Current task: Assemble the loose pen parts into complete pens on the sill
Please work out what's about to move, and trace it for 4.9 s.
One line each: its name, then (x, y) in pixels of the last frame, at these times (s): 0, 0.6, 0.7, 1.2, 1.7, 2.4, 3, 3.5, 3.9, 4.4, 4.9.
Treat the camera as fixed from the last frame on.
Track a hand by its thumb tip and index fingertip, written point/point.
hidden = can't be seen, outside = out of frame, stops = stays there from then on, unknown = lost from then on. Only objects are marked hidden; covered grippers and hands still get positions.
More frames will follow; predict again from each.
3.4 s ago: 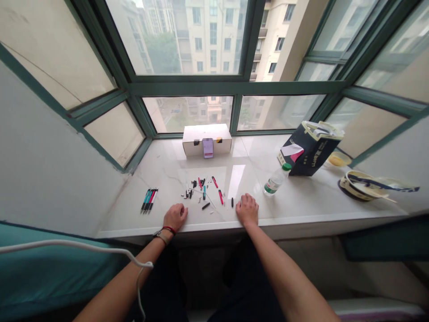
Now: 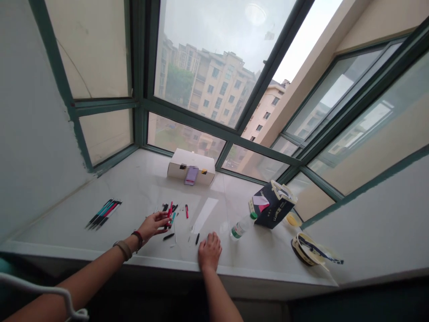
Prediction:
red pen barrel: (166, 221) (139, 224) (137, 225) (137, 227) (137, 228) (139, 225) stops
left hand: (171, 218)/(169, 216) (145, 225)/(142, 224) (143, 226)/(140, 225) (141, 229)/(140, 228) stops
right hand: (207, 243)/(209, 235) (206, 243)/(209, 235) (206, 242)/(208, 235) (206, 242)/(208, 235) (206, 242)/(208, 235) (197, 233)/(196, 234) (192, 229)/(189, 225) (190, 229)/(188, 229) (186, 230)/(186, 230) (168, 223)/(168, 223) (145, 220)/(145, 219)

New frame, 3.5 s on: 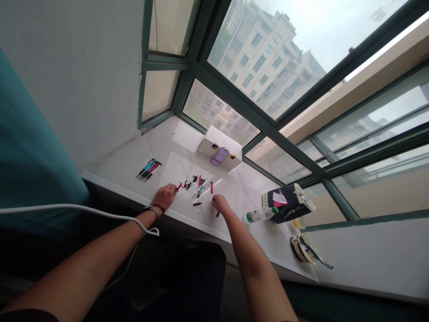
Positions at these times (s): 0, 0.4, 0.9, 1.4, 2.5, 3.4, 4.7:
right hand: (214, 203)/(212, 202) (211, 203)/(211, 202) (202, 193)/(201, 193) (186, 185)/(185, 184) (215, 200)/(215, 197) (202, 192)/(199, 189) (218, 209)/(216, 205)

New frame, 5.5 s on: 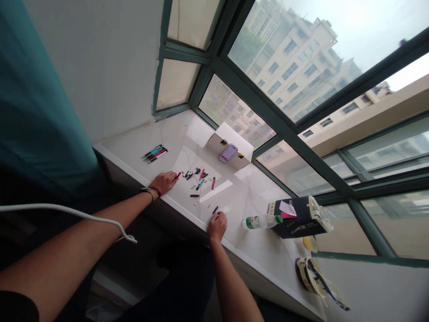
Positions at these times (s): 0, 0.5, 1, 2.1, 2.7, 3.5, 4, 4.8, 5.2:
red pen barrel: (178, 176) (175, 174) (174, 168) (181, 190) (177, 171) (177, 177) (181, 189) (176, 189) (180, 184)
left hand: (177, 179)/(175, 179) (176, 178)/(174, 179) (174, 175)/(174, 176) (179, 192)/(182, 192) (178, 176)/(176, 179) (176, 180)/(172, 183) (178, 193)/(176, 192) (178, 189)/(178, 186) (178, 190)/(177, 187)
right hand: (217, 214)/(215, 213) (216, 214)/(215, 216) (216, 214)/(216, 215) (216, 214)/(216, 215) (216, 214)/(216, 215) (217, 214)/(216, 215) (191, 184)/(182, 189) (183, 184)/(179, 190) (178, 186)/(177, 189)

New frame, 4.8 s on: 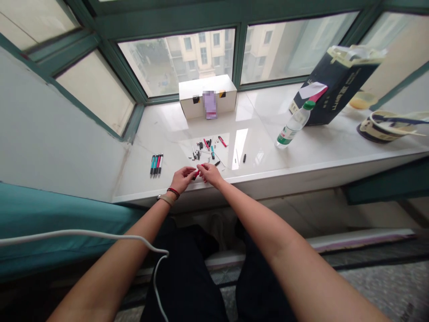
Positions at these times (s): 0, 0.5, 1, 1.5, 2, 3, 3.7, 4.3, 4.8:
red pen barrel: (196, 173) (195, 166) (190, 168) (192, 166) stops
thin pen ink refill: (237, 154) (237, 154) (222, 153) (205, 151) (183, 150) hidden (183, 153) stops
right hand: (197, 164)/(199, 171) (194, 169)/(197, 172) (229, 158)/(229, 157) (232, 155)/(233, 150) (189, 148)/(191, 149) (238, 162)/(237, 159) (191, 146)/(191, 146) stops

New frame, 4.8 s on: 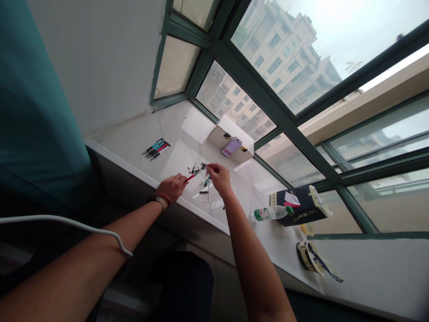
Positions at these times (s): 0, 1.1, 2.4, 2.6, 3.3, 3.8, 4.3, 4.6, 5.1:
black pen grip section: hidden (227, 208) (205, 167) (209, 168) (195, 175) (198, 177) (198, 176) (198, 178) (195, 175)
right hand: (208, 168)/(206, 167) (224, 205)/(228, 207) (210, 167)/(204, 166) (210, 167)/(205, 166) (196, 175)/(195, 174) (194, 173)/(201, 183) (223, 159)/(231, 151) (224, 153)/(231, 144) (215, 177)/(211, 173)

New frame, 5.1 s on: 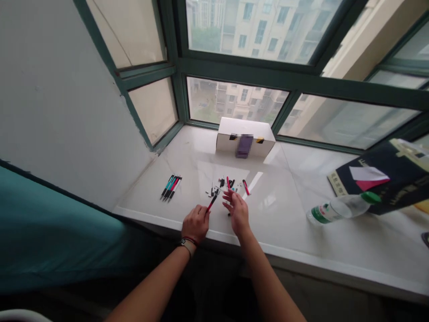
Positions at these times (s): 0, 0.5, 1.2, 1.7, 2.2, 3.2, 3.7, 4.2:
black pen grip section: (214, 199) (219, 203) (220, 204) (222, 204) (222, 203) (221, 202) (220, 202) (217, 196)
right hand: (235, 194)/(229, 190) (220, 208)/(216, 199) (224, 207)/(219, 203) (222, 207)/(218, 204) (222, 206)/(220, 204) (221, 207)/(219, 204) (218, 208)/(217, 204) (243, 189)/(238, 186)

